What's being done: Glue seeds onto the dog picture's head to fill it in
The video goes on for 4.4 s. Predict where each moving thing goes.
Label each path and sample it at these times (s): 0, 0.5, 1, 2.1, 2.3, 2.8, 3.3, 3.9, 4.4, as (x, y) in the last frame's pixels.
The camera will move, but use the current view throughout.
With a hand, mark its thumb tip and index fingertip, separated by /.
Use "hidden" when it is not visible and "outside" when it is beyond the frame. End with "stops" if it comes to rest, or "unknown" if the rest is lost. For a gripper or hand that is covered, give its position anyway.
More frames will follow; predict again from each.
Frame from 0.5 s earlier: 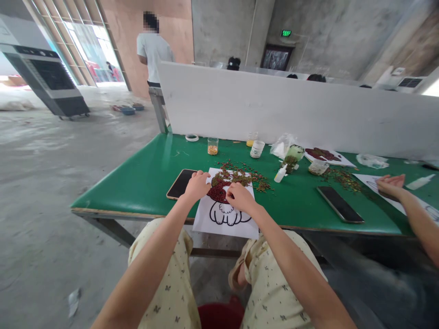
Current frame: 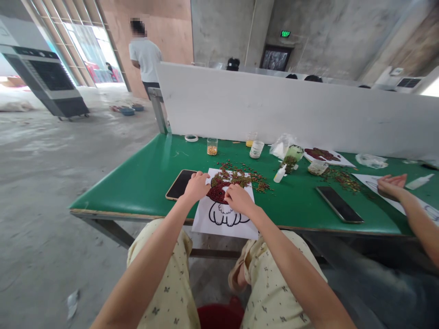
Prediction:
left hand: (207, 184)/(209, 178) (206, 184)/(209, 178) (206, 184)/(209, 178) (224, 197)/(221, 182) (224, 197)/(221, 183) (225, 196)/(221, 182) (225, 196)/(221, 181) (204, 172)/(202, 182) (210, 179)/(207, 184)
right hand: (226, 197)/(227, 201) (228, 196)/(228, 200) (227, 196)/(227, 201) (240, 186)/(241, 190) (240, 186)/(240, 190) (241, 185)/(241, 189) (243, 184)/(243, 188) (267, 174)/(264, 179) (268, 183)/(266, 184)

